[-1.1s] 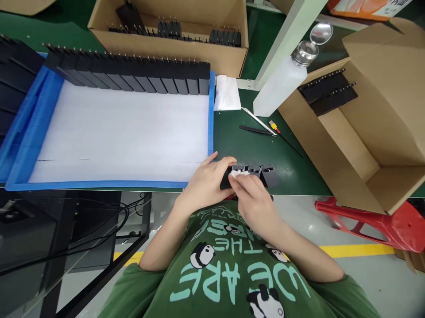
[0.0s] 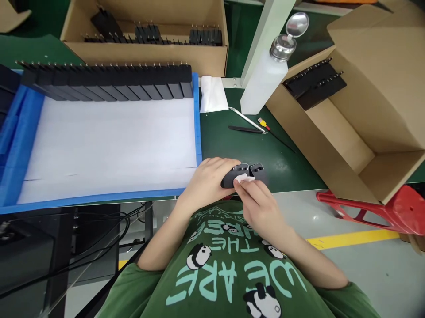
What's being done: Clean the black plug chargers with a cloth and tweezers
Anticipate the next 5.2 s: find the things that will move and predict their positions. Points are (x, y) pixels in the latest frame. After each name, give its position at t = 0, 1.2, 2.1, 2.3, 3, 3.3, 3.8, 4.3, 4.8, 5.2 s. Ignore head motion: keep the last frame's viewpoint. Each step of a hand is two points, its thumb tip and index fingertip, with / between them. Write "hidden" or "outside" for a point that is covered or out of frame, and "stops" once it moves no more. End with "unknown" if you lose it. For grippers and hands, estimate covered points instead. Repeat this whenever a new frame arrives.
small white cleaning cloth: (244, 178) (279, 133) (302, 22) (257, 118) (234, 162) (233, 155) (273, 172) (273, 182) (276, 160) (273, 159)
left hand: (238, 184)/(240, 166) (244, 197)/(251, 194) (242, 183)/(247, 179) (238, 185)/(244, 178) (242, 182)/(245, 178) (242, 182)/(244, 178) (266, 186)/(259, 162) (255, 180)/(259, 163) (266, 195)/(275, 188) (259, 188)/(270, 186)
right hand: (246, 187)/(231, 177) (284, 131)/(279, 120) (317, 25)/(288, 30) (265, 113)/(249, 117) (240, 162)/(231, 173) (242, 153)/(238, 167) (280, 182)/(268, 175) (284, 190)/(277, 180) (283, 163)/(273, 156) (281, 163)/(267, 168)

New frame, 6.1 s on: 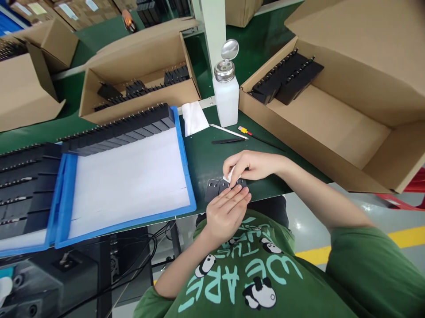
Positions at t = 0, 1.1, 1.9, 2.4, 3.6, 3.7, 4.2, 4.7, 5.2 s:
single black plug charger: (241, 184) (250, 183) (250, 183) (250, 183) (250, 183) (250, 183) (250, 183) (250, 183) (250, 189)
small white cleaning cloth: (228, 175) (217, 159) (208, 195) (218, 176) (205, 186) (206, 185) (212, 181) (274, 171) (247, 169)
left hand: (246, 200)/(254, 198) (227, 203)/(214, 194) (213, 198)/(216, 171) (218, 205)/(207, 189) (233, 199)/(240, 197) (233, 199)/(240, 198) (233, 198)/(239, 198) (231, 209)/(223, 182) (228, 204)/(226, 180)
right hand: (235, 171)/(233, 185) (223, 163)/(216, 167) (215, 200)/(209, 188) (222, 175)/(214, 178) (207, 183)/(206, 194) (208, 180)/(207, 191) (214, 175)/(212, 189) (260, 182)/(262, 172) (256, 195)/(243, 175)

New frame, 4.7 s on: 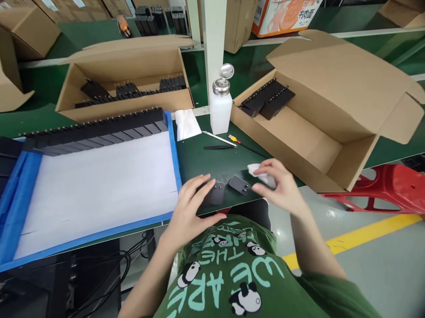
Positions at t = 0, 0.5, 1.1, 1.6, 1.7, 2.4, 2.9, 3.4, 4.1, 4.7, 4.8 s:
pair of black plug chargers: (212, 194) (211, 194) (223, 198) (222, 196) (222, 196) (220, 194) (215, 189) (212, 199) (216, 190) (201, 177) (157, 203)
single black plug charger: (239, 185) (239, 191) (233, 194) (229, 194) (229, 195) (234, 193) (234, 193) (234, 192) (232, 190) (207, 201) (186, 227)
small white cleaning cloth: (261, 174) (237, 173) (241, 191) (233, 199) (240, 196) (256, 203) (227, 178) (225, 177) (262, 171) (296, 198) (283, 196)
left hand: (222, 210)/(217, 183) (219, 206)/(217, 183) (235, 205)/(232, 181) (233, 199)/(231, 184) (234, 200)/(232, 184) (232, 206)/(224, 168) (234, 207)/(241, 199) (229, 219)/(241, 209) (241, 220)/(226, 179) (210, 187)/(198, 155) (121, 243)/(155, 161)
right hand: (249, 183)/(251, 175) (245, 196)/(234, 178) (252, 198)/(241, 189) (243, 207)/(228, 198) (243, 208)/(228, 195) (263, 203)/(249, 198) (239, 179)/(224, 186) (239, 175)/(227, 183) (269, 170)/(262, 174) (300, 199)/(295, 204) (288, 197)/(282, 199)

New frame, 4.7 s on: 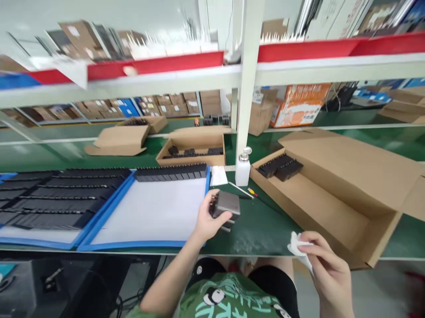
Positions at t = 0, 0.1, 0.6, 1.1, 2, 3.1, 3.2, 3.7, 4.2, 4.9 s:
pair of black plug chargers: (226, 206) (206, 206) (199, 218) (203, 213) (209, 206) (199, 203) (200, 204) (204, 208) (203, 209) (208, 212)
single black plug charger: (226, 225) (214, 227) (209, 253) (212, 244) (214, 232) (209, 228) (210, 229) (216, 231) (218, 230) (222, 233)
small white cleaning cloth: (299, 247) (287, 243) (217, 221) (213, 201) (236, 205) (251, 203) (249, 212) (234, 224) (238, 227) (244, 229)
left hand: (230, 211)/(226, 193) (197, 212)/(207, 189) (179, 195)/(211, 207) unknown
right hand: (305, 251)/(298, 252) (292, 245)/(286, 246) (242, 214)/(229, 209) (228, 209)/(211, 216) (237, 219)/(220, 220) (251, 220)/(235, 213) (256, 219)/(240, 211) (242, 230)/(232, 224) (245, 236)/(236, 231) (250, 236)/(242, 236)

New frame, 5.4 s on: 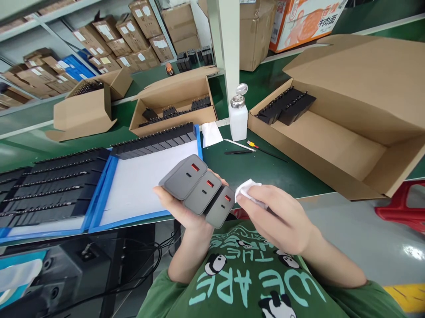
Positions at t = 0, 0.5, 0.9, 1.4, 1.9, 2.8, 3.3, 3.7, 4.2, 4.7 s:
pair of black plug chargers: (195, 185) (192, 184) (192, 191) (191, 190) (200, 198) (191, 197) (186, 209) (193, 215) (196, 217) (181, 205)
single black plug charger: (220, 207) (216, 206) (217, 210) (217, 213) (223, 218) (208, 221) (204, 237) (212, 239) (214, 243) (201, 234)
small white cleaning cloth: (246, 190) (259, 195) (237, 205) (235, 185) (230, 176) (240, 178) stops
black tweezers: (238, 152) (238, 152) (238, 152) (238, 152) (238, 152) (238, 152) (264, 139) (280, 220) (275, 217) (288, 216)
left hand: (150, 186)/(200, 167) (146, 183)/(200, 168) (142, 199)/(199, 170) (149, 195)/(203, 177) (161, 197)/(204, 180) (155, 190)/(199, 180) (146, 198)/(196, 186) (148, 205)/(200, 190) (150, 208)/(199, 191) (144, 193)/(195, 185)
right hand: (252, 204)/(238, 207) (260, 198)/(255, 199) (230, 201)/(237, 200) (238, 188)/(248, 189) (224, 176)/(225, 186) (247, 152)/(249, 146) (249, 147)/(247, 135) (249, 220)/(247, 211) (245, 217)/(238, 212) (265, 224)/(264, 217)

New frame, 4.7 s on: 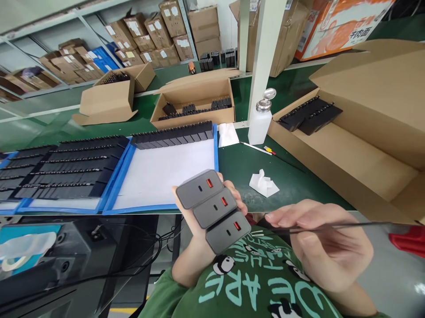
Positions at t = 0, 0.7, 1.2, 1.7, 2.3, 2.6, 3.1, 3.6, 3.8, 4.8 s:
pair of black plug chargers: (208, 200) (195, 191) (200, 190) (206, 188) (207, 191) (207, 191) (207, 193) (205, 192) (205, 194) (200, 197)
single black plug charger: (228, 231) (215, 220) (218, 218) (224, 219) (226, 224) (226, 224) (227, 223) (223, 221) (223, 223) (220, 224)
black tweezers: (325, 227) (279, 179) (294, 177) (303, 193) (333, 249) (331, 249) (323, 236) (296, 191) (291, 184) (272, 174)
left hand: (176, 183)/(222, 182) (173, 186)/(210, 179) (174, 181)/(213, 178) (180, 179)/(219, 177) (180, 181)/(221, 178) (180, 180)/(219, 178) (174, 181)/(217, 179) (174, 179)/(214, 179) (173, 179)/(215, 178) (166, 187)/(210, 179)
right hand: (299, 231)/(303, 224) (274, 180)/(272, 178) (282, 181)/(282, 179) unknown

